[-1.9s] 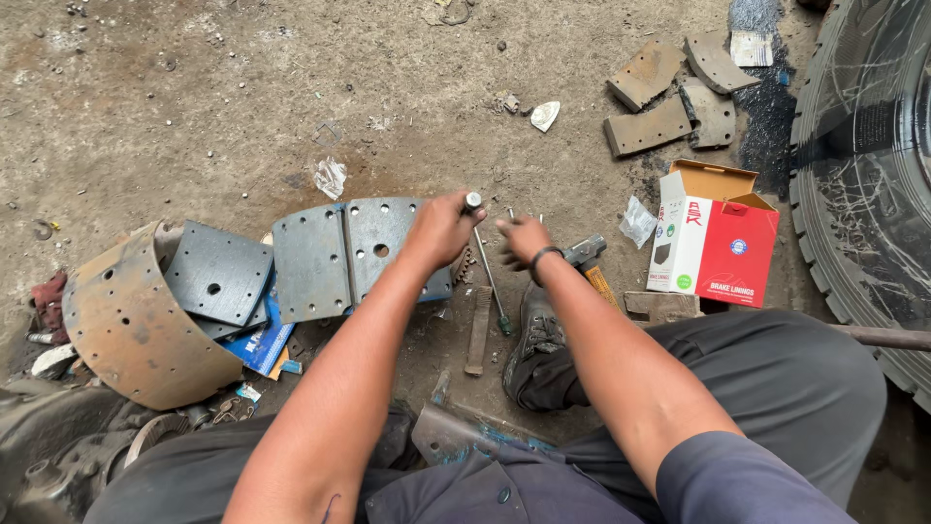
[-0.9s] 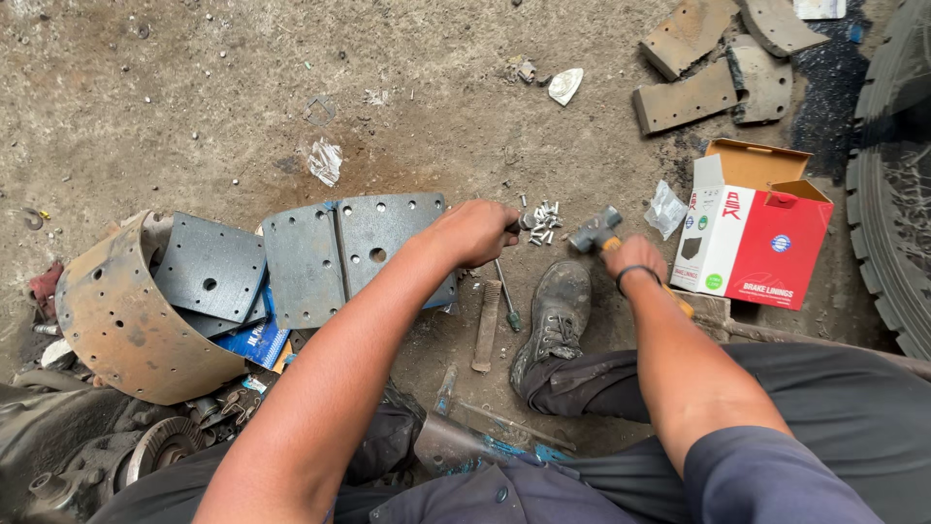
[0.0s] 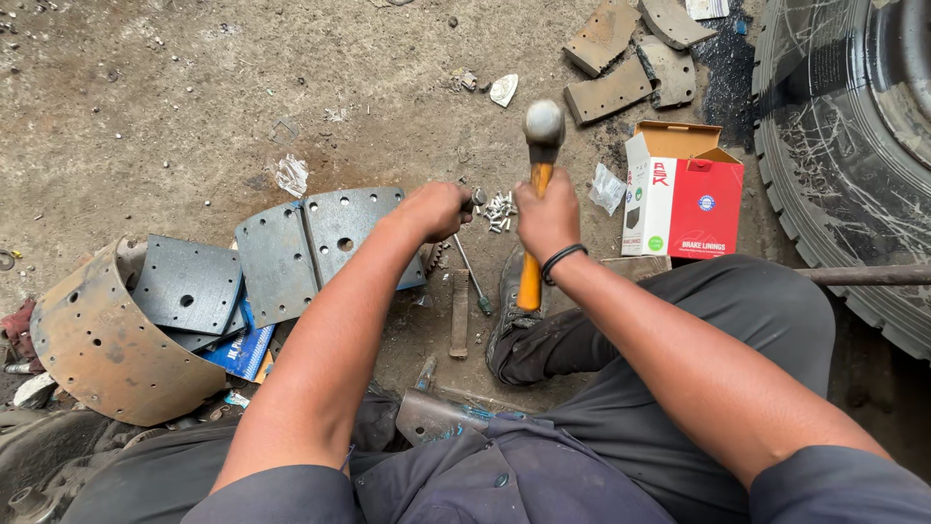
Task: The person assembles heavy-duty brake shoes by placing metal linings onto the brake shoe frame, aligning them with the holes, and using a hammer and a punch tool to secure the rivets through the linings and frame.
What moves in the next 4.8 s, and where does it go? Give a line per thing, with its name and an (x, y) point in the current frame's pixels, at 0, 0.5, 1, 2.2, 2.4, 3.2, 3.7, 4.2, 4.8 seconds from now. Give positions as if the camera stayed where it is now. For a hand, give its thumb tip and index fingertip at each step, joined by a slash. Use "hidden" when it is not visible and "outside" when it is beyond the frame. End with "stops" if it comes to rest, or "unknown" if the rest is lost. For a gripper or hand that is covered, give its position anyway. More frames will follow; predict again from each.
hammer with yellow-orange handle: (540, 182) (506, 226) (510, 227) (558, 233) stops
curved brake shoe with riveted blue-grey linings: (323, 250) (323, 250) (323, 250) (323, 250) (323, 250) (322, 284) (327, 303) (225, 280) (360, 274)
thin steel punch: (474, 201) (474, 200) (471, 202) (530, 225) (550, 250) (553, 261) (553, 261) (553, 261) hidden
left hand: (468, 219)/(465, 208) (455, 217)/(468, 209) (451, 218)/(471, 202) (397, 243)/(401, 225) (231, 254)/(225, 251) (252, 252)/(264, 256) (254, 267)/(241, 282) (107, 268)/(95, 273) (251, 295)/(271, 291)
right hand: (518, 193)/(531, 192) (491, 228)/(514, 217) (493, 228)/(513, 217) (536, 242)/(543, 237) (555, 263)/(566, 255) (419, 260)/(408, 277) (431, 268)/(413, 277) (426, 160)/(391, 162) (459, 171)/(452, 180)

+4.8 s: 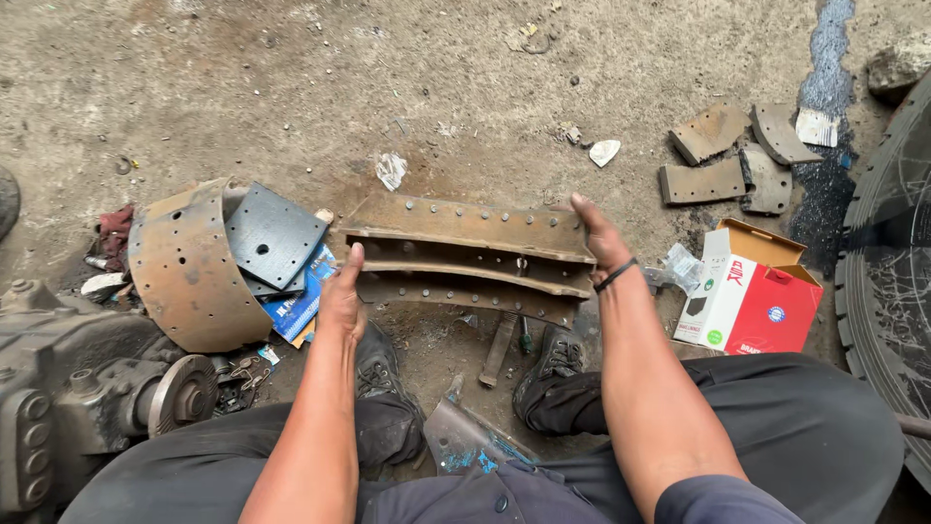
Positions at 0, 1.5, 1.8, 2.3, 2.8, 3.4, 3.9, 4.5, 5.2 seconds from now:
left hand: (354, 251)/(360, 254) (360, 264)/(359, 274) (363, 262)/(352, 271) (363, 278)/(380, 274) (423, 264)/(439, 264) (425, 258)/(441, 260) (427, 256)/(441, 259) (427, 252)/(440, 257) (349, 225)/(361, 227)
right hand: (576, 201)/(556, 208) (555, 195)/(549, 205) (554, 195)/(559, 203) (547, 212)/(570, 211) (550, 209)/(563, 211) (550, 211)/(574, 201) (551, 210)/(573, 203) (547, 207)/(576, 200) (540, 209)/(579, 209)

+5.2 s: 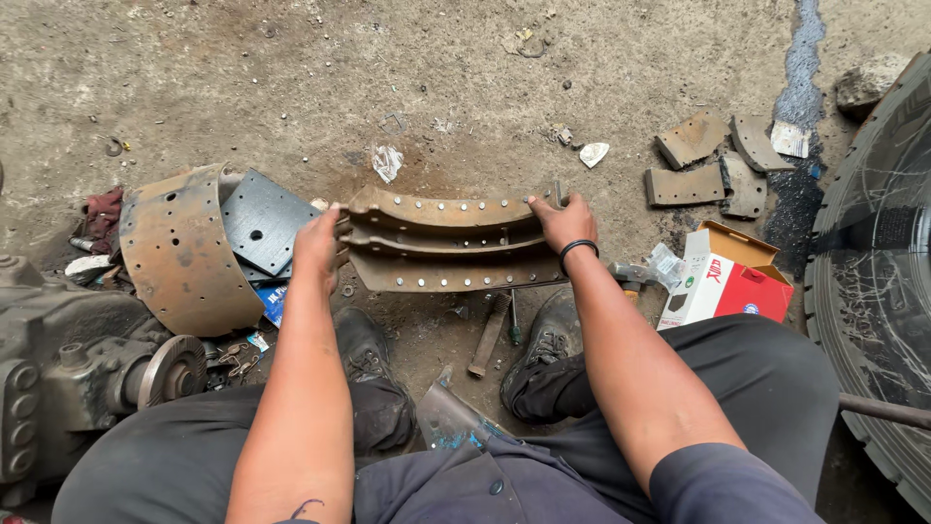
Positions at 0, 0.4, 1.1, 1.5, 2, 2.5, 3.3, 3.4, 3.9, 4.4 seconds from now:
hammer with yellow-orange handle: (631, 282) (631, 282) (631, 282) (631, 282) (631, 282) (631, 282) (631, 282) (631, 282) (631, 282) (651, 303)
curved brake shoe with riveted blue-grey linings: (452, 242) (455, 244) (465, 241) (451, 222) (453, 225) (458, 221) (465, 223) (465, 225) (474, 228) (483, 219)
left hand: (335, 209)/(348, 213) (355, 229)/(338, 211) (363, 260)/(358, 249) (380, 260)/(359, 248) (376, 264)/(375, 267) (416, 249)/(413, 243) (513, 304)/(511, 297) (512, 305)/(513, 298) (507, 316)/(506, 314) (521, 311)/(519, 307)
right hand: (530, 200)/(567, 201) (528, 220)/(563, 201) (538, 208)/(562, 184) (537, 202)/(559, 180) (537, 198)/(560, 171) (552, 178)/(561, 167) (575, 175)/(570, 175) (567, 177)/(567, 179) (587, 182)/(577, 191) (638, 298)/(648, 302)

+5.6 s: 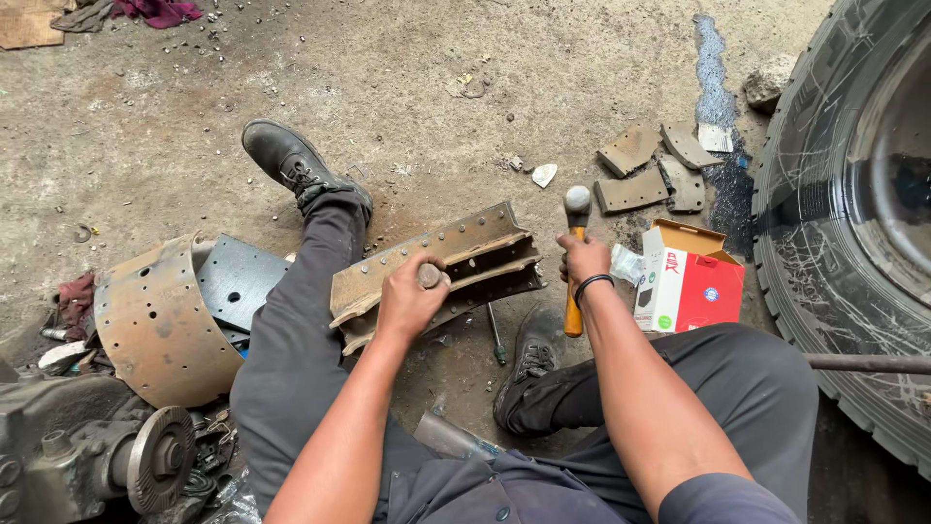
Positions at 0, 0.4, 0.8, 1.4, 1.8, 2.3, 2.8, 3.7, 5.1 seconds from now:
hammer with yellow-orange handle: (576, 250) (550, 260) (544, 256) (539, 251) (539, 256) (540, 253) (544, 250) (544, 254) (544, 246)
thick rusty bolt-like punch: (429, 275) (432, 275) (431, 276) (418, 255) (421, 256) (432, 263) (442, 258) (446, 268) (432, 244)
left hand: (445, 279)/(437, 266) (450, 284)/(445, 268) (447, 284)/(442, 270) (438, 266)/(431, 253) (439, 263)/(433, 252) (445, 275)/(446, 264) (458, 271)/(457, 256) (466, 277)/(447, 252) (461, 250)/(448, 246)
right hand: (558, 235)/(568, 238) (538, 244)/(541, 250) (526, 245)/(540, 258) (522, 241)/(539, 258) (526, 245)/(537, 260) (533, 238)/(537, 249) stops

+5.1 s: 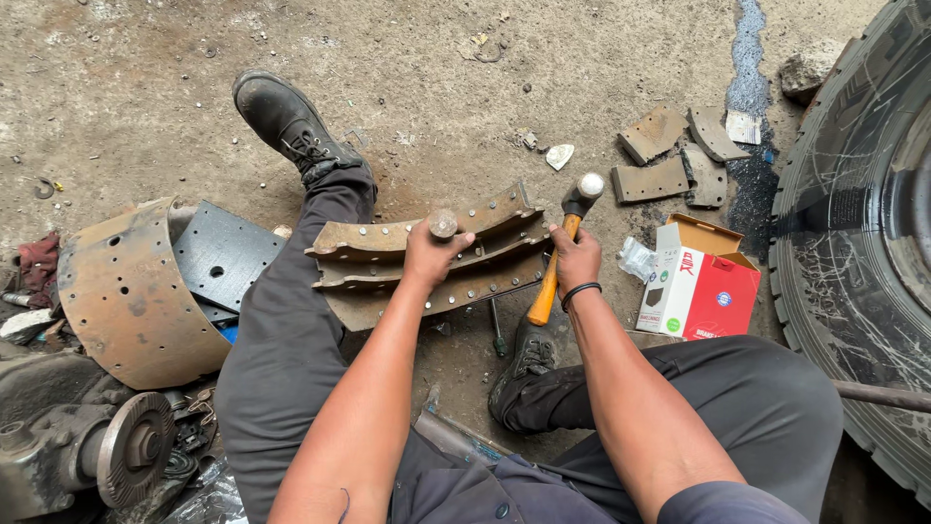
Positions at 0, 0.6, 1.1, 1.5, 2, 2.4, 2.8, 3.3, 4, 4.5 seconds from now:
hammer with yellow-orange handle: (566, 240) (581, 221) (525, 204) (537, 211) (773, 150) (509, 243) (925, 104) (499, 226) (524, 266) (609, 263)
thick rusty bolt-like punch: (442, 229) (452, 238) (456, 230) (460, 227) (456, 230) (451, 227) (460, 233) (462, 238) (462, 257) (439, 221)
left hand: (472, 236)/(458, 230) (469, 250)/(456, 224) (471, 247)/(461, 222) (470, 250)/(461, 232) (471, 250)/(459, 230) (471, 250)/(463, 222) (472, 254)/(461, 230) (470, 258)/(471, 232) (469, 262)/(463, 240) (460, 234)/(455, 228)
right hand: (554, 225)/(556, 232) (564, 211)/(570, 211) (504, 210)/(507, 209) (510, 214)/(514, 217) (674, 142)/(675, 127) (497, 244)/(511, 246) (613, 184)/(604, 152) (490, 252)/(498, 241) (515, 277)/(528, 275) (605, 274)/(619, 277)

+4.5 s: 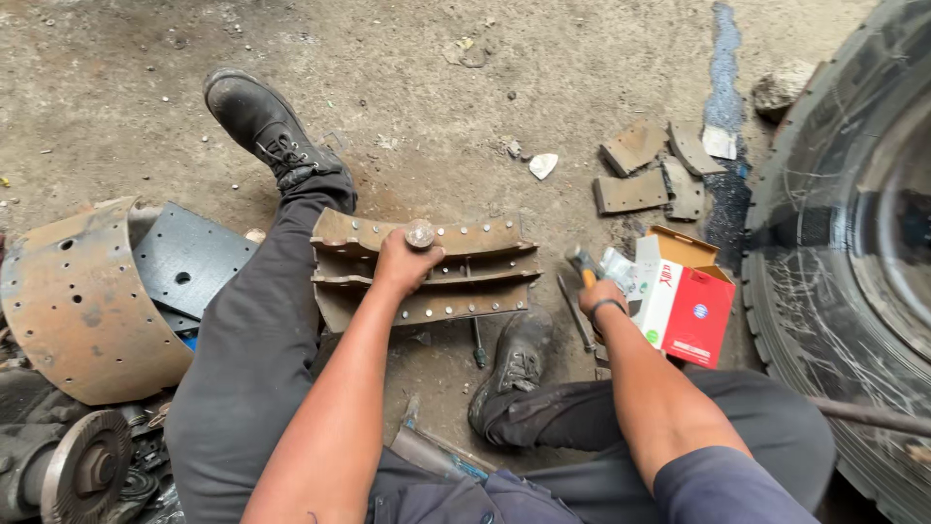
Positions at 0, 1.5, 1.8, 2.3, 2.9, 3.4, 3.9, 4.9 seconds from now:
hammer with yellow-orange handle: (589, 279) (560, 324) (560, 324) (560, 324) (560, 324) (560, 324) (557, 332) (577, 268)
curved brake shoe with riveted blue-grey linings: (423, 271) (398, 284) (380, 292) (385, 291) (381, 297) (391, 291) stops
thick rusty bolt-like punch: (419, 237) (267, 365) (249, 375) (262, 361) (265, 367) (301, 304) (401, 252) (422, 267)
left hand: (441, 251)/(435, 245) (295, 322)/(291, 307) (275, 330)/(268, 315) (290, 319)/(283, 321) (284, 323)/(278, 321) (334, 269)/(327, 265) (440, 250)/(426, 249) (447, 281)/(438, 264)
right hand: (585, 289)/(598, 292) (497, 249)/(510, 241) (474, 249)/(486, 241) (480, 242)/(492, 234) (468, 241)/(486, 234) (468, 247)/(486, 234) (542, 271)/(567, 274) (560, 251)/(562, 254)

